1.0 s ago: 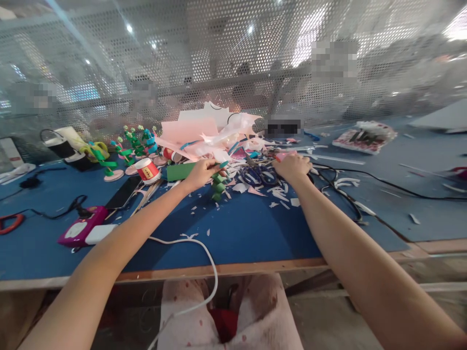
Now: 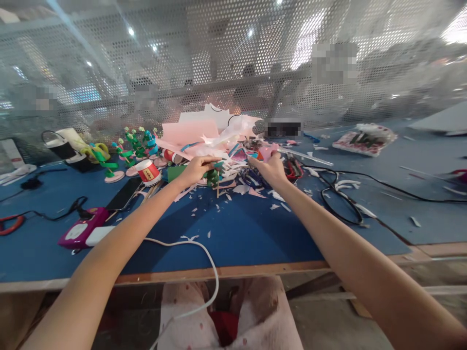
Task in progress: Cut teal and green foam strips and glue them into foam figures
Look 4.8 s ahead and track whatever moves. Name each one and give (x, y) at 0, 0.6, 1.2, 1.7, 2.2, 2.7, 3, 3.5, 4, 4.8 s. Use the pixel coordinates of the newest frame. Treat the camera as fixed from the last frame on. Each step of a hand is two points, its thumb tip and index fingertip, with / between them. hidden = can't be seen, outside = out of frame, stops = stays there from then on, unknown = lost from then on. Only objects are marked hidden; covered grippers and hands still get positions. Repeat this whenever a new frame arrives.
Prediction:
pink hot glue gun: (266, 153) (261, 146) (256, 147) (251, 148) (251, 148) (251, 147) (251, 147) (248, 148) (250, 147) (294, 147)
curled green foam strip: (212, 176) (209, 169) stops
left hand: (219, 166)/(221, 162) (214, 165)/(213, 156) (214, 169)/(215, 163) stops
right hand: (249, 159)/(267, 154) (248, 157)/(260, 149) (247, 158)/(256, 151) (245, 159)/(253, 147) (247, 160)/(251, 147) (248, 160)/(251, 148) (248, 160)/(250, 148) (248, 162)/(249, 150) (248, 161)/(250, 148) (282, 155)/(301, 152)

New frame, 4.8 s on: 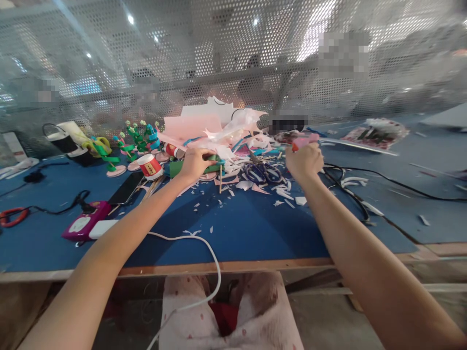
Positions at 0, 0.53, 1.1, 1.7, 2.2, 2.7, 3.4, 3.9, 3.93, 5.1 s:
pink hot glue gun: (301, 142) (300, 157) stops
wooden stick with teal foam flower: (220, 177) (221, 173) (229, 171) (235, 141) (229, 148) (227, 149) stops
left hand: (215, 162)/(216, 156) (211, 158)/(213, 153) (212, 157)/(211, 152) (219, 155)/(218, 151) (224, 161)/(225, 155) (225, 161)/(225, 156) (225, 159)/(224, 156) (229, 153)/(216, 161) stops
right hand: (288, 150)/(307, 147) (217, 184)/(229, 178) (234, 178)/(234, 179) (231, 160)/(241, 163) (229, 164)/(236, 165) stops

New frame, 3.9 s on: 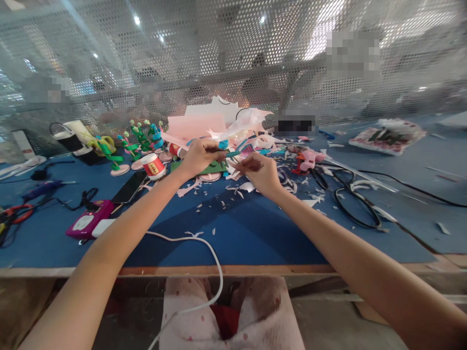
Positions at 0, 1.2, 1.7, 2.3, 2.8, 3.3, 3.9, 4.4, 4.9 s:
curled green foam strip: (215, 165) (216, 165) (217, 165) (221, 167) (218, 167) (218, 167) (217, 167) (217, 168) (225, 152)
wooden stick with teal foam flower: (231, 155) (230, 153) (229, 152) (230, 150) (228, 153) (227, 154) (226, 155) (227, 153) (236, 146)
left hand: (233, 154)/(220, 161) (232, 152)/(223, 158) (232, 149)/(224, 159) (231, 153)/(224, 149) (231, 152)/(225, 147) (231, 150)/(226, 148) (232, 148)/(229, 149) (230, 151)/(229, 131) (220, 161)/(215, 136)

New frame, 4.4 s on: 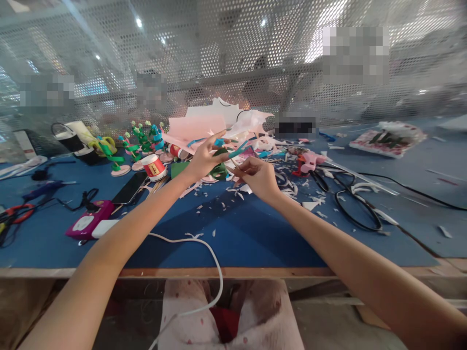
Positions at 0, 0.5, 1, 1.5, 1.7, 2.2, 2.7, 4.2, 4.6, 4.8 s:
curled green foam strip: (218, 169) (226, 154) (227, 156) (227, 157) (227, 158) stops
wooden stick with teal foam flower: (228, 155) (237, 148) stops
left hand: (231, 153)/(230, 132) (221, 163)/(216, 138) (220, 170)/(231, 161) (220, 169)/(232, 160) (219, 168)/(232, 160) (220, 168)/(232, 160) (220, 167)/(231, 159) (219, 171)/(229, 164) (220, 173)/(229, 165) (216, 173)/(223, 165)
right hand: (229, 171)/(240, 173) (233, 165)/(247, 169) (234, 165)/(248, 170) (233, 166)/(247, 170) (233, 166)/(247, 170) (233, 166)/(247, 171) (238, 165)/(248, 171) (240, 164)/(249, 170) stops

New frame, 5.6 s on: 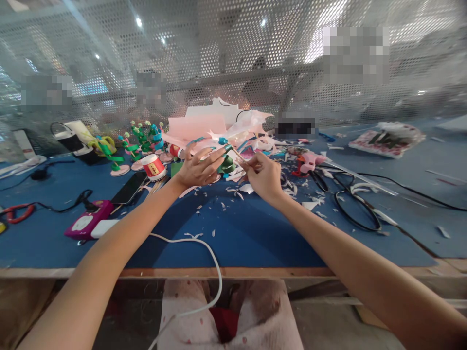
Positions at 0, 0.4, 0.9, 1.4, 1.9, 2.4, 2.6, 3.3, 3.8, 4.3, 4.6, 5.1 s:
left hand: (215, 172)/(222, 161) (217, 171)/(226, 160) (216, 176)/(225, 168) (215, 174)/(223, 167) (216, 173)/(226, 165) (218, 172)/(221, 162) (216, 175)/(220, 167) (213, 175)/(222, 170) (217, 174)/(226, 167) (219, 173)/(232, 164) (222, 172)/(234, 159) (221, 152)/(222, 135)

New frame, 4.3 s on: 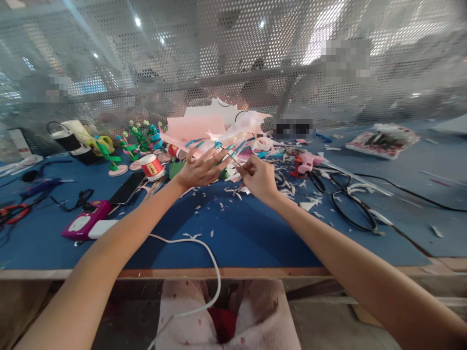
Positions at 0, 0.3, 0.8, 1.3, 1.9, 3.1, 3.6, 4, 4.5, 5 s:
curled green foam strip: (222, 170) (223, 171) (220, 168) (240, 151) (226, 159) (217, 172) stops
wooden stick with teal foam flower: (229, 156) (230, 156) (229, 156) (252, 145) (232, 153) (223, 161) stops
left hand: (218, 173)/(230, 164) (220, 172)/(232, 160) (219, 153)/(221, 136) (213, 148)/(213, 150) (226, 155)/(217, 143) (227, 149)/(221, 159) (225, 151)/(220, 155) (225, 151)/(219, 156) (225, 154)/(220, 158) (223, 154)/(218, 158)
right hand: (237, 167)/(245, 172) (238, 168)/(244, 173) (241, 169)/(243, 172) (252, 160)/(258, 164) (234, 166)/(245, 171) (231, 170)/(241, 176) (227, 171)/(240, 177) stops

